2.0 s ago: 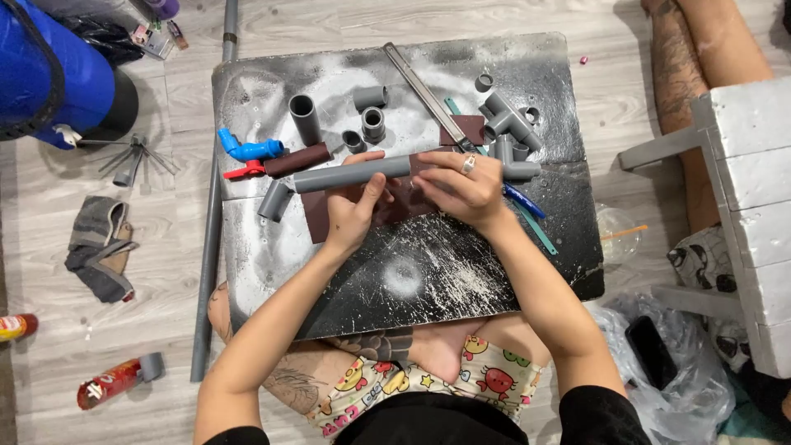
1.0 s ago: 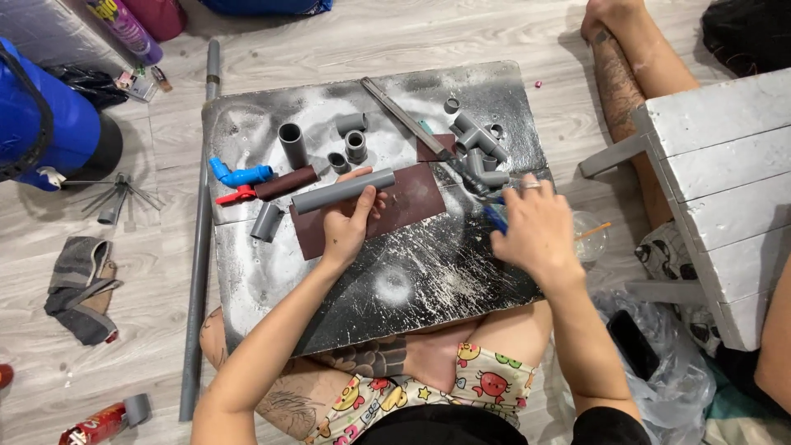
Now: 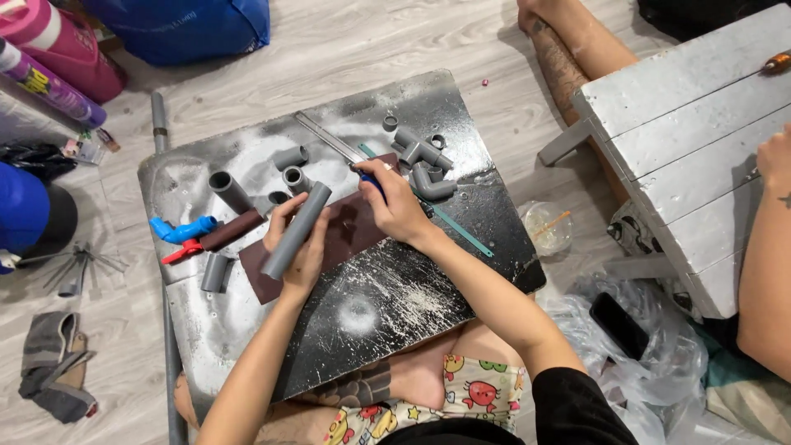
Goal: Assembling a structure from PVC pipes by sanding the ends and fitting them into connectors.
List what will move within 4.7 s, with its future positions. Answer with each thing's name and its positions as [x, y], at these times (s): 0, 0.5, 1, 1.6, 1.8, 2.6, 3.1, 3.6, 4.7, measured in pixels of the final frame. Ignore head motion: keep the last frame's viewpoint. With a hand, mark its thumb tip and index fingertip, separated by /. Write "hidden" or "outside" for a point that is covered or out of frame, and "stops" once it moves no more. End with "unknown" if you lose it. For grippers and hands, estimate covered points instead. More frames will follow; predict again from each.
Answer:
gray PVC pipe section: [297, 230] [294, 247] [284, 236] [267, 230] [266, 230] [272, 225] [273, 227] [275, 228] [271, 221]
blue-handled flush cutters: [368, 180] [359, 186] [353, 190] [323, 195] [313, 200] [306, 211] [307, 212] [313, 211] [325, 198]
left hand: [327, 205]/[305, 192] [327, 215]/[305, 208] [317, 209]/[299, 204] [302, 210]/[290, 199] [303, 211]/[292, 196] [309, 212]/[292, 196] stops
right hand: [364, 181]/[354, 171] [359, 190]/[346, 175] [351, 195]/[338, 189] [345, 197]/[328, 189] [333, 203]/[324, 193] [332, 214]/[321, 201] [334, 214]/[323, 203] [335, 217]/[327, 206] [334, 211]/[325, 198]

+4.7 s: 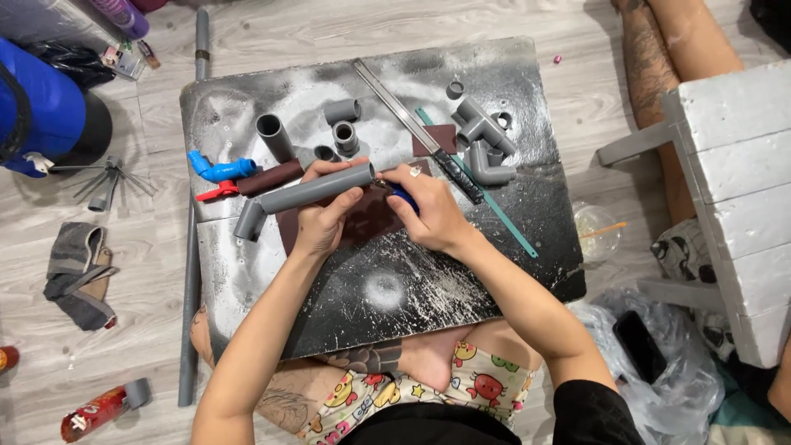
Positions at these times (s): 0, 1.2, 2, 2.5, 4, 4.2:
blue-handled flush cutters: [397, 190] [395, 196] [409, 185] [401, 194] [412, 178] [414, 178]
right hand: [388, 193]/[379, 176] [384, 198]/[373, 181] [401, 185]/[390, 191] [388, 201]/[383, 182] [402, 187]/[409, 162] [409, 191]/[416, 158]

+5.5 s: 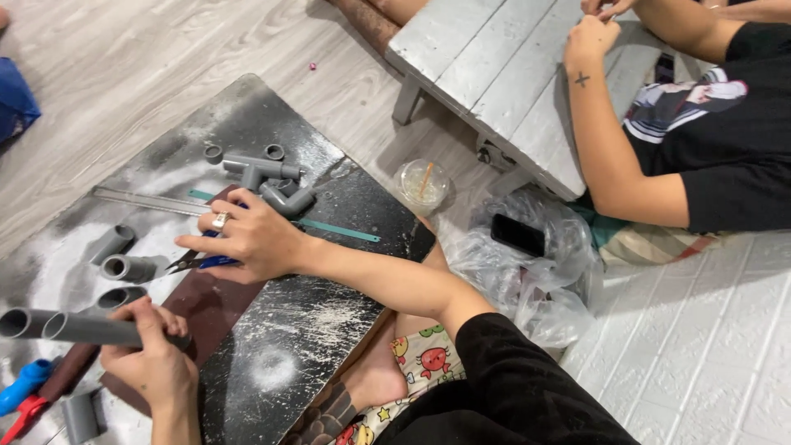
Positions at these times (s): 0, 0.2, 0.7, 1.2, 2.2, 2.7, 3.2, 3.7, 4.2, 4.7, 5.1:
gray PVC pipe section: [114, 333] [114, 334] [108, 345] [103, 341] [135, 328] [125, 331] [112, 343] [107, 328] [115, 307] [111, 317] [119, 330]
blue-handled flush cutters: [198, 258] [201, 259] [203, 270] [203, 269] [211, 269] [202, 266] [201, 254] [203, 253] [236, 215] [311, 134] [215, 226]
left hand: [143, 300]/[144, 306] [144, 304]/[139, 304] [112, 307]/[139, 307] [149, 305]/[121, 296] [182, 291]/[157, 289] [173, 292]/[148, 289] [140, 303]/[127, 294] [153, 320]/[99, 299] [172, 298]/[84, 295] [172, 298]/[126, 291] [163, 305]/[137, 302]
right hand: [204, 267]/[177, 241] [209, 266]/[181, 240] [208, 276]/[176, 254] [210, 275]/[179, 256] [222, 274]/[189, 263] [214, 275]/[183, 260] [213, 264]/[182, 241] [207, 260]/[182, 239] [218, 229]/[210, 221] [304, 121]/[301, 157] [221, 215]/[206, 245]

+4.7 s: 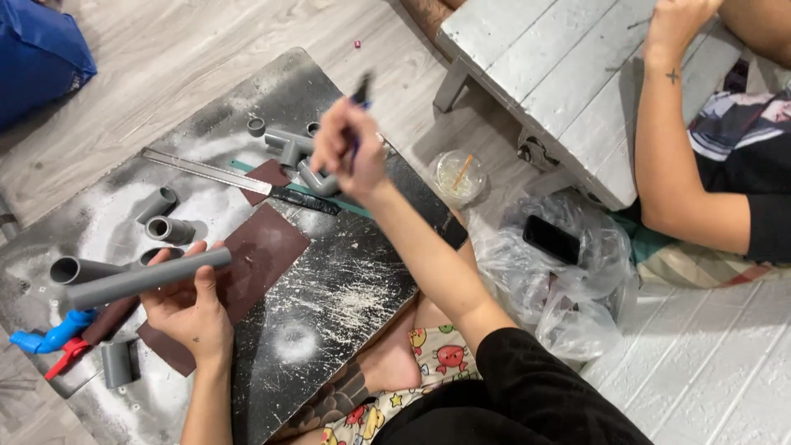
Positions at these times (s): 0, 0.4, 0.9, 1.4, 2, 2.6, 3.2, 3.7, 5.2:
gray PVC pipe section: [150, 277] [156, 290] [169, 282] [151, 282] [160, 277] [174, 289] [200, 283] [190, 283] [174, 281]
blue-handled flush cutters: [356, 111] [253, 198] [238, 204] [225, 224] [219, 248] [291, 174] [580, 59] [288, 183] [256, 237]
left hand: [207, 264]/[165, 253] [198, 271]/[174, 265] [218, 257]/[185, 248] [181, 262]/[164, 249] [180, 278]/[163, 249] [202, 293]/[181, 258] [228, 296]/[212, 251] [217, 292]/[198, 252] [207, 274]/[169, 244]
right hand: [350, 97]/[343, 135] [259, 187]/[242, 216] [233, 215]/[222, 199] [216, 241]/[203, 211] [216, 264]/[192, 243] [316, 166]/[267, 180] [654, 72]/[553, 70] [271, 198]/[261, 187] [251, 248]/[238, 225]

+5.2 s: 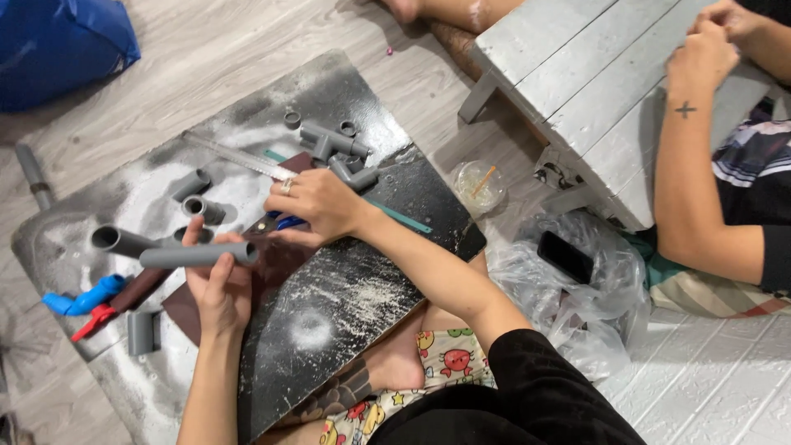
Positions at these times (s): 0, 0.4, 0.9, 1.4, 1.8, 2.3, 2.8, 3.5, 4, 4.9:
gray PVC pipe section: [198, 256] [193, 244] [192, 235] [193, 239] [197, 239] [201, 240] [206, 238] [209, 238] [196, 242] [198, 239]
blue-handled flush cutters: [279, 222] [266, 233] [258, 232] [275, 229] [273, 235] [277, 233] [284, 231] [287, 232] [281, 234] [280, 233]
left hand: [229, 253]/[197, 220] [216, 256]/[175, 234] [219, 247]/[170, 219] [224, 254]/[170, 221] [227, 252]/[173, 219] [230, 254]/[179, 221] [237, 251]/[188, 215] [238, 251]/[194, 217] [223, 254]/[180, 220] [227, 254]/[182, 215]
right hand: [274, 232]/[264, 209] [255, 250]/[243, 215] [246, 250]/[233, 215] [265, 241]/[259, 216] [262, 246]/[249, 215] [268, 245]/[264, 220] [274, 239]/[272, 216] [278, 244]/[278, 219] [272, 245]/[270, 219] [269, 247]/[261, 217]

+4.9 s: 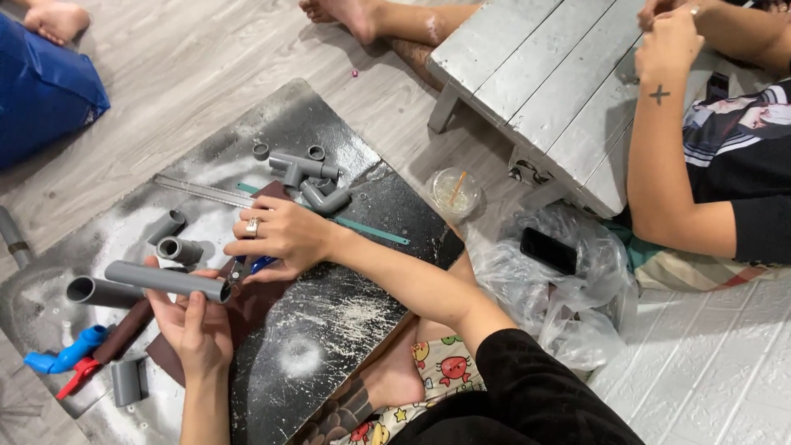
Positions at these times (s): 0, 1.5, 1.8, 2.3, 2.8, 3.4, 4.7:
gray PVC pipe section: [168, 281] [157, 281] [141, 279] [138, 293] [143, 288] [148, 290] [159, 318]
blue-handled flush cutters: [251, 263] [249, 260] [239, 250] [223, 243] [216, 244] [228, 246] [236, 249]
left hand: [199, 291]/[150, 258] [191, 289]/[141, 266] [189, 282]/[147, 264] [182, 280]/[143, 276] [186, 278]/[147, 269] [188, 286]/[159, 274] [180, 286]/[150, 267]
right hand: [241, 279]/[229, 250] [245, 268]/[223, 250] [239, 255]/[221, 243] [211, 248]/[203, 232] [202, 256]/[193, 229] [224, 258]/[211, 231] [230, 259]/[225, 235]

